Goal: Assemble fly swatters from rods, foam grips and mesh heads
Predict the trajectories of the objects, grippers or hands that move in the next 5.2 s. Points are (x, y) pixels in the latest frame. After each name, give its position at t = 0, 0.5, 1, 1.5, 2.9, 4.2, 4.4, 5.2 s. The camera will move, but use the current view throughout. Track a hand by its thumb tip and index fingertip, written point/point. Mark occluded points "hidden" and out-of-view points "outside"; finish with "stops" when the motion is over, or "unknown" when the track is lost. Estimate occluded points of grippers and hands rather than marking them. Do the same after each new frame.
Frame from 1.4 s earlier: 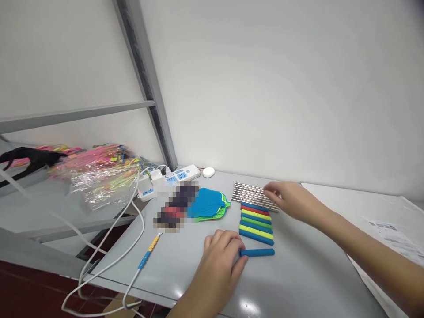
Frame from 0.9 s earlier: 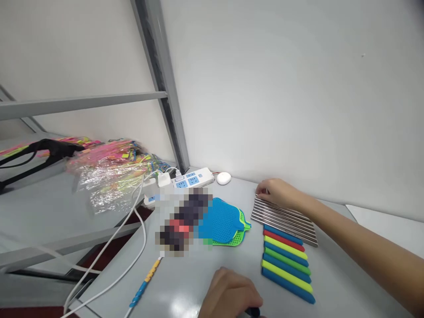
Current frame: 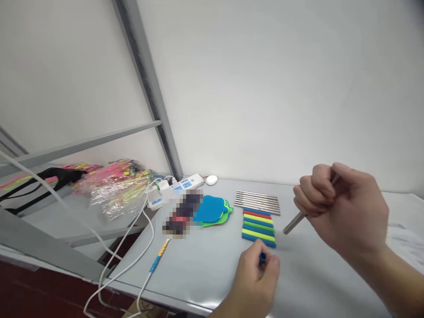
blue foam grip: (263, 259) (280, 261) (284, 267) (285, 269) hidden (287, 267) (299, 259) (288, 265)
telescopic metal rod: (308, 208) (314, 246) (322, 245) (316, 248) (296, 242) hidden hidden hidden
left hand: (275, 252)/(267, 267) (291, 259)/(287, 275) (295, 265)/(285, 280) (297, 266)/(289, 281) unknown
right hand: (327, 168)/(334, 200) (357, 200)/(362, 237) (366, 197)/(374, 235) (364, 200)/(368, 244) (283, 232)/(293, 259) (404, 264)/(363, 293) (372, 242)/(363, 270) (327, 238)/(333, 255)

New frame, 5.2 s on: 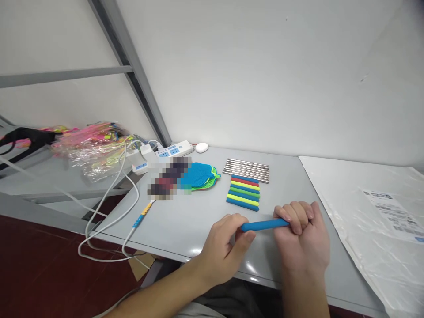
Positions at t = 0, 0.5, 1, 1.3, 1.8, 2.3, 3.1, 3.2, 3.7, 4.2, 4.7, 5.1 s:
blue foam grip: (265, 225) (256, 224) (227, 237) (182, 235) (180, 233) (189, 232) (262, 243) (262, 244) (259, 245) hidden hidden hidden
telescopic metal rod: hidden hidden (248, 225) (179, 194) (173, 195) (184, 192) (285, 232) (284, 232) (282, 233) (276, 230) (274, 228) (274, 227)
blue mesh swatter head: (197, 175) (197, 175) (197, 175) (195, 177) (202, 185) (334, 182) (349, 232) (350, 232) (350, 229) (306, 201) (314, 196) (323, 193)
left hand: (249, 232)/(249, 236) (236, 228)/(239, 238) (238, 235)/(239, 242) (179, 202)/(190, 216) (176, 197)/(185, 213) (190, 200)/(190, 214) (282, 243)/(267, 255) (281, 242)/(268, 255) (281, 242)/(269, 260) (278, 240)/(273, 257) (277, 237)/(276, 253) (276, 236)/(276, 253)
right hand: (309, 203)/(311, 218) (308, 205)/(305, 223) (258, 201)/(242, 216) (186, 183)/(188, 169) (194, 193)/(186, 184) (286, 180)/(290, 168) (319, 203)/(319, 214) (318, 203)/(318, 214) (312, 203)/(313, 210) (326, 201)/(319, 209) (333, 212)/(323, 212) (333, 210)/(316, 214)

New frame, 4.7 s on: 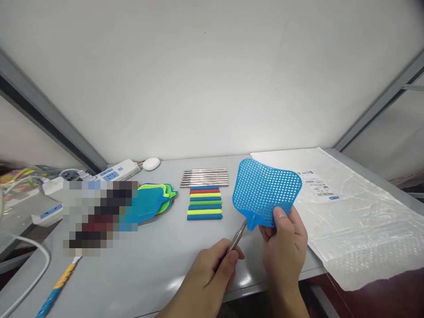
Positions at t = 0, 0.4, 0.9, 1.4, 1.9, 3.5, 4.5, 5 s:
blue foam grip: hidden hidden hidden hidden hidden (168, 235) (212, 245) (209, 247)
telescopic metal rod: (237, 238) (236, 237) (235, 239) (236, 243) (225, 231) (203, 223) (240, 226) (238, 229)
blue mesh swatter head: (266, 192) (271, 187) (272, 189) (274, 192) (274, 199) (264, 207) (291, 197) (290, 196)
left hand: (238, 249)/(243, 264) (237, 248)/(243, 265) (236, 250)/(243, 264) (236, 253)/(242, 259) (218, 240)/(221, 237) (150, 216)/(165, 235) (206, 254)/(214, 243) (204, 253)/(211, 248)
right hand: (277, 207)/(270, 208) (276, 205)/(266, 212) (272, 206)/(269, 213) (273, 212)/(272, 225) (264, 219)/(264, 228) (240, 214)/(250, 236) (271, 206)/(271, 222) (267, 208)/(267, 225)

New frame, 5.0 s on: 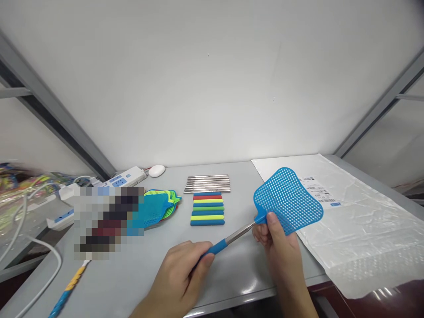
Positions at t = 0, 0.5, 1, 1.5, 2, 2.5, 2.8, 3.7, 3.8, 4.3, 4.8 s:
telescopic metal rod: (239, 233) (227, 241) (226, 251) (223, 257) (229, 250) (255, 246) (247, 235) (253, 232) (258, 235) (269, 224) (272, 224)
blue mesh swatter head: (288, 201) (275, 206) (271, 213) (253, 218) (262, 205) (309, 190) (290, 181) (312, 177) (325, 182) (349, 162) (367, 171)
left hand: (207, 257)/(214, 252) (213, 259)/(223, 240) (219, 263)/(219, 279) (225, 250)/(233, 275) (224, 251)/(231, 277) (235, 269)/(231, 297) (229, 261)/(231, 287) (221, 265)/(208, 287) (223, 270)/(209, 293) (225, 266)/(213, 285) (215, 261)/(207, 276)
right hand: (267, 213)/(267, 230) (251, 222)/(251, 242) (240, 227)/(239, 237) (227, 238)/(233, 255) (234, 227)/(240, 246) (267, 214)/(271, 234) (237, 232)/(244, 256) (247, 222)/(244, 243) (257, 222)/(255, 247) (244, 235)/(244, 257) (257, 222)/(257, 249)

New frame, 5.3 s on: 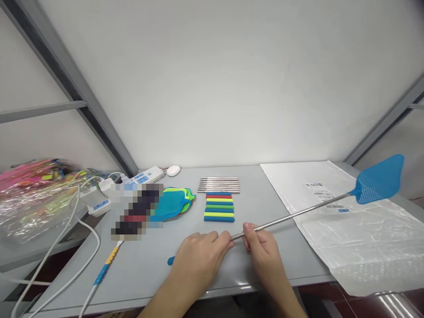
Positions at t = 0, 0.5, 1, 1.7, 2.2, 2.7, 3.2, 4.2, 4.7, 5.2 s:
blue foam grip: (172, 261) (168, 248) (175, 247) (176, 247) (177, 248) (177, 247) (207, 236) (132, 248) stops
telescopic metal rod: (288, 217) (306, 218) (315, 219) (314, 223) (317, 223) (312, 230) (312, 229) (263, 230) (268, 234) (272, 236)
blue mesh swatter head: (380, 179) outside hidden hidden hidden hidden hidden (399, 219) (393, 221) (388, 222)
left hand: (228, 242)/(223, 247) (220, 240)/(213, 246) (227, 241)/(220, 246) (228, 242)/(221, 246) (229, 242)/(221, 247) (231, 247)/(218, 251) (206, 227)/(201, 241) (112, 240)/(125, 247) (113, 240)/(131, 241) (113, 242)/(128, 241)
right hand: (246, 224)/(252, 251) (292, 213)/(295, 238) (257, 221)/(262, 249) (279, 219)/(281, 243) (297, 216)/(299, 240) (270, 221)/(281, 245) (292, 218)/(298, 243) (291, 221)/(282, 223) (291, 224)/(284, 226) (296, 224)/(292, 228)

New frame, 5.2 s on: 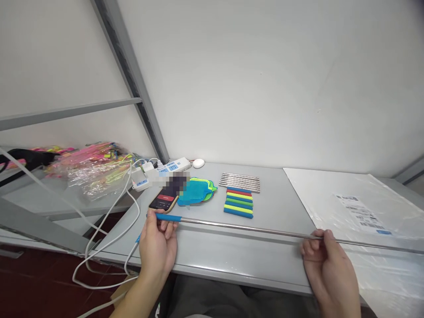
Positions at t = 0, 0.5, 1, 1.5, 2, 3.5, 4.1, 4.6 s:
blue foam grip: (166, 217) (164, 215) (177, 214) (172, 215) (176, 213) (211, 216) (222, 218) (228, 241)
telescopic metal rod: (295, 235) (295, 233) (295, 234) (264, 229) (248, 226) (244, 221) (252, 223) (260, 231)
blue mesh swatter head: outside outside (422, 248) (394, 243) (351, 240) (289, 231) (298, 232) (291, 222)
left hand: (155, 209)/(164, 211) (156, 206)/(162, 210) (175, 206)/(178, 210) (168, 206)/(174, 211) (172, 204)/(177, 211) (212, 208)/(221, 216) (221, 210)/(228, 217) (233, 238)/(247, 242)
right hand: (322, 231)/(315, 234) (327, 230)/(318, 233) (305, 231)/(295, 232) (344, 236)/(332, 237) (316, 231)/(303, 232) (282, 226)/(276, 239) (279, 228)/(277, 251) (279, 225)/(276, 242)

